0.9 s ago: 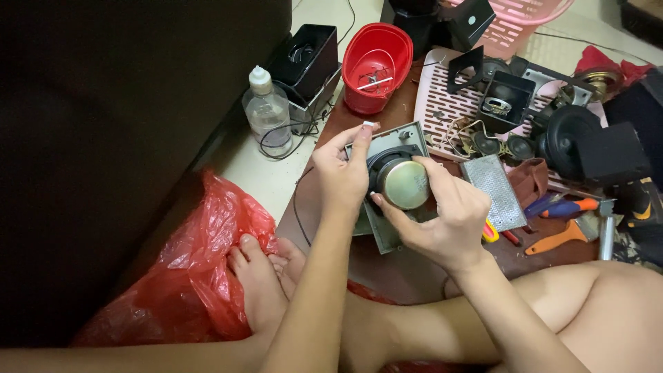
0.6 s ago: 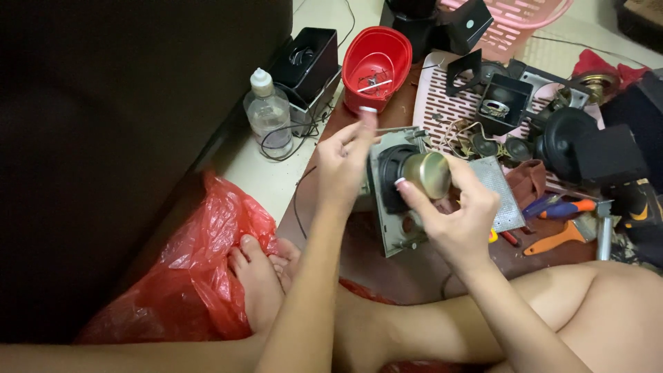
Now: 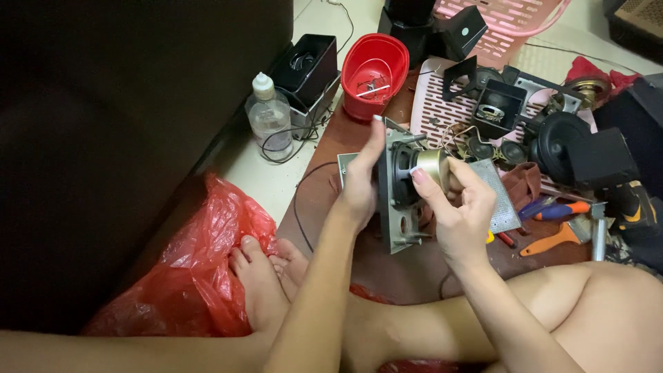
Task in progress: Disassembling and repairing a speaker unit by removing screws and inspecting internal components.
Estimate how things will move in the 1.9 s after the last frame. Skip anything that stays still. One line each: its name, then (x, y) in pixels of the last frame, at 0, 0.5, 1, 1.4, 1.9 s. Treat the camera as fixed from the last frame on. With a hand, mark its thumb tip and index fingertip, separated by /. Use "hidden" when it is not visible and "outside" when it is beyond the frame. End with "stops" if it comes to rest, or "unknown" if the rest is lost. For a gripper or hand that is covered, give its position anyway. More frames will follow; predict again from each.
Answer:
speaker driver mounted on grey panel: (404, 183) (397, 189) (365, 194) (375, 198) (381, 188)
left hand: (374, 119)/(407, 124) (371, 129)/(395, 145) (319, 157)/(380, 142) (328, 152)/(389, 141) (334, 150)/(393, 144)
right hand: (414, 170)/(426, 179) (405, 163)/(412, 181) (440, 184)/(425, 212) (406, 198)/(398, 210) (409, 183)/(406, 202)

